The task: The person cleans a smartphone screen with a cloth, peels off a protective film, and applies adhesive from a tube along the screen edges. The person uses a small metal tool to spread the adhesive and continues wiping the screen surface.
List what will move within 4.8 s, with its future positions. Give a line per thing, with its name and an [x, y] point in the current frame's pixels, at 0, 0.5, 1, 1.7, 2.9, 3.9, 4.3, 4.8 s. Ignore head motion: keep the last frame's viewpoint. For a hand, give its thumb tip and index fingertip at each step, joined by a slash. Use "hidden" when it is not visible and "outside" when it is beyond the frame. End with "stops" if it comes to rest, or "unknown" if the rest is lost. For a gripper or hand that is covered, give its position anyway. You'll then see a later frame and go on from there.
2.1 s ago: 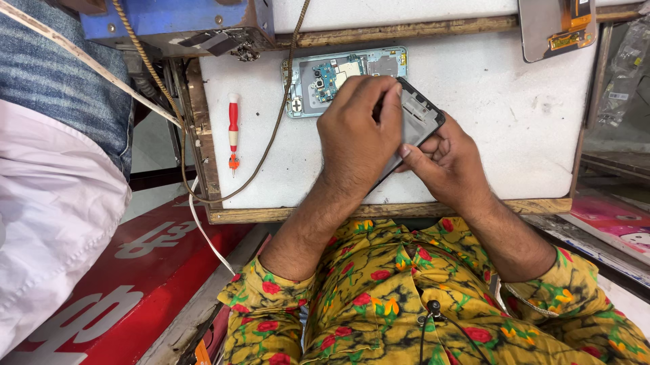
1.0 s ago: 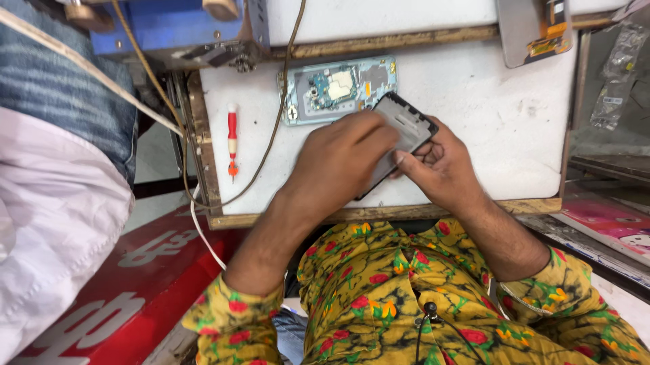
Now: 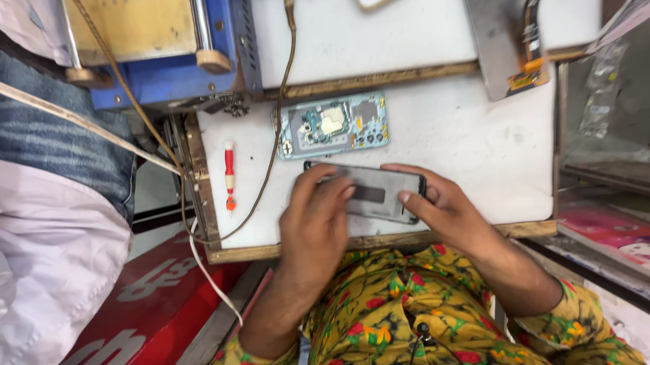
black-edged grey phone screen frame: [364, 192] [359, 189] [360, 190] [363, 193] [358, 188] [361, 192] [382, 216] [409, 206]
left hand: [346, 190]/[346, 180] [406, 189]/[401, 178] [404, 189]/[399, 181] [315, 174]/[311, 174] [398, 196]/[393, 191] [353, 190]/[350, 184] [277, 222]/[278, 216] [305, 231]/[306, 223]
right hand: [397, 196]/[383, 167] [393, 206]/[386, 164] [395, 208]/[386, 167] [393, 208]/[385, 175] [392, 211]/[385, 173] [394, 209]/[387, 173] [429, 230]/[417, 176] [460, 231]/[463, 181]

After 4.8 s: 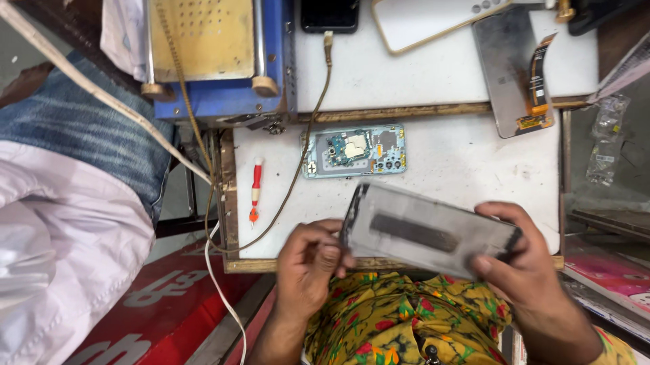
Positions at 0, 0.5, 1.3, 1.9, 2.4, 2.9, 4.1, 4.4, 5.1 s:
black-edged grey phone screen frame: [429, 233] [396, 210] [388, 203] [390, 204] [387, 205] [388, 207] [389, 204] [389, 207] [384, 208]
left hand: [333, 245]/[334, 238] [383, 197]/[379, 190] [415, 185]/[412, 174] [426, 197]/[426, 183] [417, 192]/[414, 183] [410, 186]/[406, 177] [421, 200]/[423, 187] [406, 215]/[410, 206] [387, 240]/[391, 231]
right hand: [479, 261]/[481, 214] [412, 207]/[406, 189] [407, 209]/[405, 181] [407, 209]/[409, 191] [406, 211]/[405, 188] [405, 212]/[403, 185] [405, 213]/[406, 192] [404, 216]/[403, 183] [412, 225]/[396, 192]

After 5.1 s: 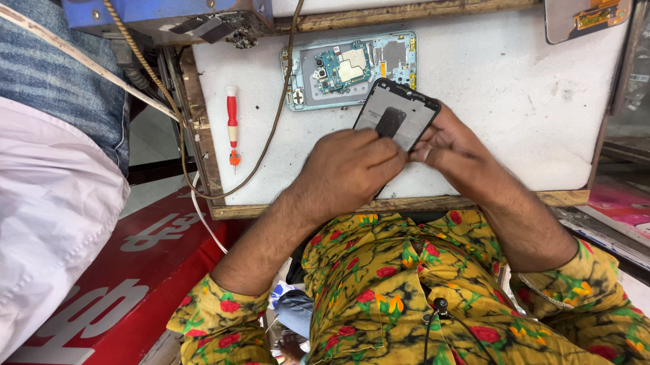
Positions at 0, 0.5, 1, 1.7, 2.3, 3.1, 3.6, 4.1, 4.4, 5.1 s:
black-edged grey phone screen frame: [388, 135] [383, 136] [444, 117] [445, 112] [441, 111] [436, 115] [422, 128] [423, 142] [418, 145] [429, 147]
pink floral cloth: hidden hidden hidden hidden hidden [403, 207] [447, 159] [432, 94] [466, 173] [427, 74]
left hand: [390, 173]/[396, 163] [365, 210]/[363, 206] [237, 85]/[232, 70] outside outside [388, 176]/[381, 157] [421, 148]/[427, 130] [415, 119]/[426, 99] [446, 160]/[454, 151] [396, 91]/[407, 74]
right hand: [420, 155]/[403, 114] [422, 133]/[403, 112] [479, 76]/[443, 68] [492, 61]/[424, 53] [486, 57]/[415, 62] [479, 63]/[414, 66] [448, 77]/[413, 57] [448, 84]/[399, 105] [455, 83]/[402, 110] [454, 114]/[398, 112]

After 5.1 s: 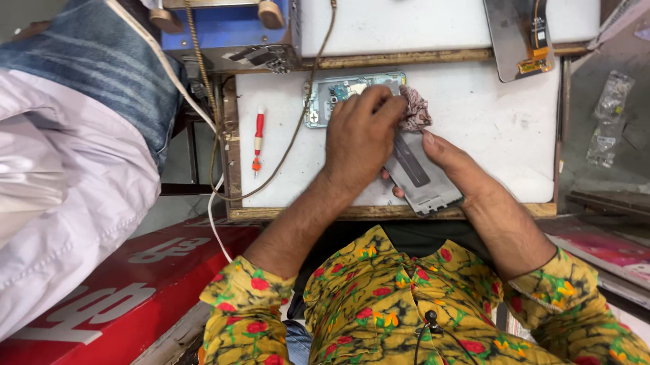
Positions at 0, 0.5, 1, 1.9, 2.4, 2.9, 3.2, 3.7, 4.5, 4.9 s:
black-edged grey phone screen frame: [415, 165] [421, 157] [449, 134] [437, 134] [451, 133] [440, 138] [471, 126] [474, 113] [476, 102] [426, 126]
pink floral cloth: [410, 107] [416, 105] [424, 181] [449, 190] [461, 176] [405, 102] [434, 183] [451, 183] [447, 199] [438, 164]
left hand: [387, 120]/[395, 107] [393, 122]/[404, 97] [410, 182]/[419, 163] [436, 200]/[441, 190] [454, 190]/[460, 179] [390, 123]/[387, 108] [412, 188]/[421, 176] [428, 191]/[439, 173] [423, 192]/[433, 185] [431, 181]/[447, 161]
right hand: [432, 136]/[390, 140] [445, 132]/[401, 123] [490, 119]/[432, 96] [481, 115]/[420, 105] [509, 115]/[434, 105] [462, 130]/[426, 114] [493, 114]/[461, 80] [503, 108]/[465, 73] [516, 98]/[476, 54] [471, 97]/[408, 91]

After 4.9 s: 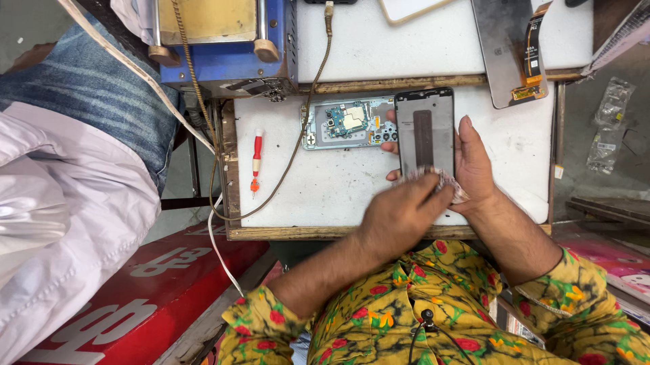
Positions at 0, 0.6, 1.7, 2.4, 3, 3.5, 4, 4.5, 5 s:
black-edged grey phone screen frame: [427, 145] [417, 156] [441, 134] [428, 139] [445, 134] [417, 154] [428, 148] [451, 135] [438, 165]
pink floral cloth: [439, 182] [438, 122] [446, 193] [469, 180] [437, 187] [433, 121] [411, 111] [341, 183] [394, 143]
left hand: [433, 199]/[448, 180] [420, 148]/[435, 127] [441, 206]/[450, 194] [450, 194]/[464, 174] [428, 211]/[437, 194] [400, 145]/[409, 123] [397, 142]/[406, 121] [343, 191]/[343, 181] [388, 157]/[408, 143]
right hand: [471, 118]/[409, 109] [461, 121]/[401, 136] [481, 120]/[420, 98] [499, 114]/[409, 117] [480, 125]/[418, 105] [449, 139]/[406, 118] [454, 127]/[411, 115] [484, 114]/[430, 93] [475, 147]/[420, 120]

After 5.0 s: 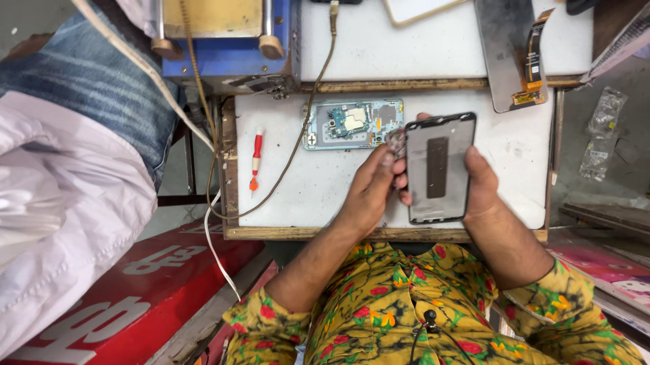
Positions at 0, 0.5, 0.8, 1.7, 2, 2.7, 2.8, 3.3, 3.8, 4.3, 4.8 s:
black-edged grey phone screen frame: [440, 168] [455, 145] [457, 138] [450, 142] [431, 139] [422, 174] [420, 175] [413, 186] [410, 192] [405, 203] [406, 207]
pink floral cloth: [396, 145] [420, 176] [447, 197] [273, 150] [273, 150] [236, 129] [239, 134] stops
small metal blade: hidden hidden hidden hidden hidden hidden hidden [259, 108] [361, 173] [369, 164] [371, 162]
left hand: [390, 159]/[409, 146] [405, 201]/[411, 187] [424, 216]/[436, 199] [397, 199]/[392, 170] [371, 182]/[370, 160] [245, 152]/[231, 136] [245, 146]/[227, 130] [258, 119]/[252, 124] [356, 177]/[353, 162] [363, 168]/[362, 158] [369, 163]/[365, 153]
right hand: [477, 151]/[422, 123] [508, 123]/[437, 103] [508, 123]/[440, 101] [487, 125]/[446, 96] [470, 140]/[449, 109] [452, 196]/[469, 137] [451, 197]/[465, 142] [448, 193]/[455, 168] [438, 201]/[441, 175] [432, 233]/[428, 202] [431, 231]/[424, 205]

